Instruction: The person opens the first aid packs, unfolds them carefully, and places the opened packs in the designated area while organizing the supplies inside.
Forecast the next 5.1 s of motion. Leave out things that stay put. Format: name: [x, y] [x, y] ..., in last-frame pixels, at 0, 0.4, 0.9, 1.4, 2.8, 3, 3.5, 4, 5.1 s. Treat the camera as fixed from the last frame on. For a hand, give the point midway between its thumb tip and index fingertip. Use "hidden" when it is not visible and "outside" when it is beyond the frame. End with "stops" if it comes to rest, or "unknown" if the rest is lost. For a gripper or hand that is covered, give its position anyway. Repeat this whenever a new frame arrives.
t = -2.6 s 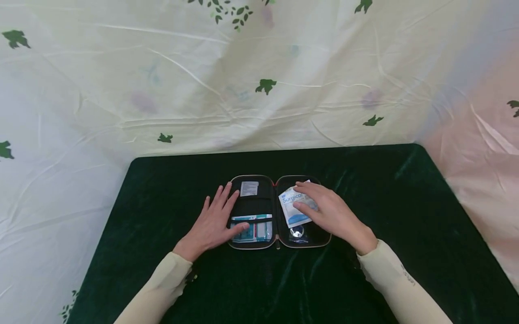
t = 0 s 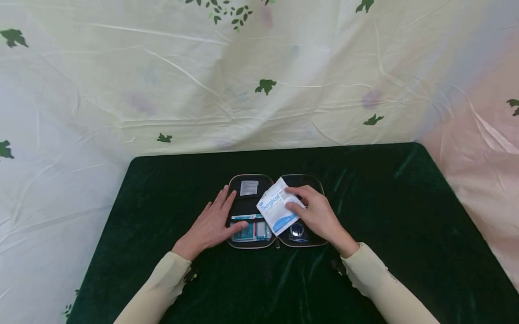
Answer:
white and blue surgical dressing packet: [280, 207] [267, 210] [257, 211] [253, 216] [250, 220] [250, 219] [248, 212] [248, 205] [247, 203]
right hand: [286, 197] [272, 200] [264, 202] [263, 211] [261, 230] [260, 228] [259, 221] [258, 216] [261, 204]

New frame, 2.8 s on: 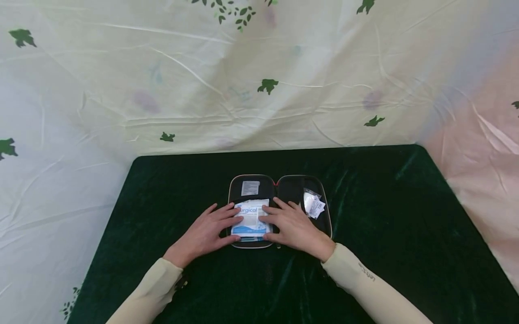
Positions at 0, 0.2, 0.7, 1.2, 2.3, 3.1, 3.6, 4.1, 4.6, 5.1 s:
white and blue surgical dressing packet: [251, 218] [251, 217] [250, 210] [249, 204] [249, 201] [248, 198] [248, 198] [249, 194] stops
left hand: [242, 229] [242, 227] [242, 222] [242, 216] [242, 203] [242, 203] [245, 202] [252, 206] [268, 210] [279, 213]
right hand: [261, 228] [261, 226] [260, 220] [259, 215] [262, 203] [262, 201] [261, 202] [281, 200] [308, 198] [317, 199]

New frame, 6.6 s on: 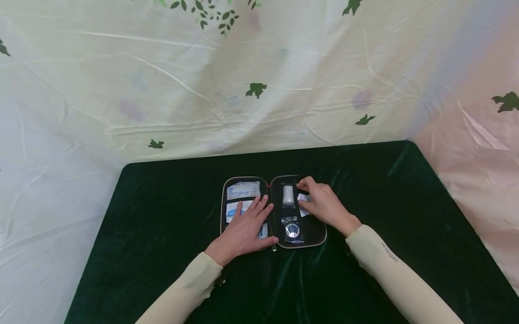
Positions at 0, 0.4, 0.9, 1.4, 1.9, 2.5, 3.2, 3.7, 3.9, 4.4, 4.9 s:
small white wipe sachet: [304, 207] [304, 207] [304, 207] [304, 207] [304, 207] [305, 205] [308, 204] [310, 208] [311, 213] [307, 218] [298, 224]
right hand: [299, 193] [298, 192] [296, 189] [304, 194] [308, 201] [307, 203] [313, 196] [318, 201] [317, 207] [313, 212] [309, 218]

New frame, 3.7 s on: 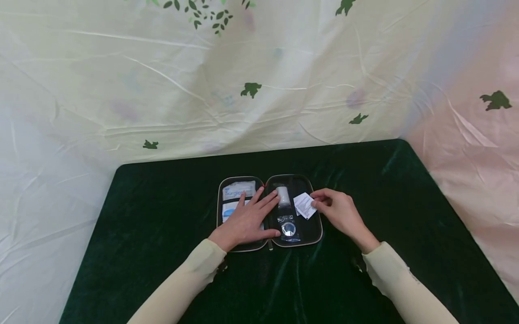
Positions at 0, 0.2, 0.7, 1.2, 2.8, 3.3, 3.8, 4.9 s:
small white wipe sachet: [306, 207] [306, 211] [303, 217] [294, 222] [286, 225] stops
small white wipe sachet: [299, 201] [299, 201] [299, 201] [299, 201] [303, 205] [303, 204] [303, 205] [306, 210]
right hand: [313, 200] [313, 206] [309, 210] [304, 217] [305, 197] [302, 200] [304, 197] [311, 201]

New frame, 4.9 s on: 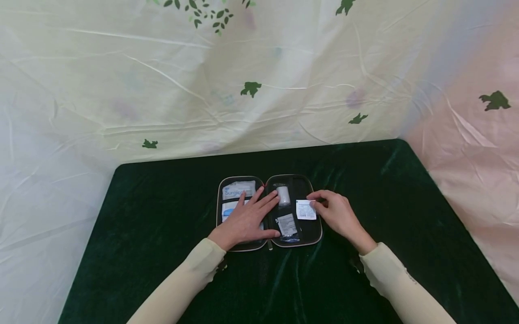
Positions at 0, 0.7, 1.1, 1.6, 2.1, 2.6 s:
small white wipe sachet: [306, 210] [304, 215] [302, 216] [300, 219] [295, 221] hidden
right hand: [311, 200] [307, 206] [305, 206] [302, 209] [299, 209] unknown

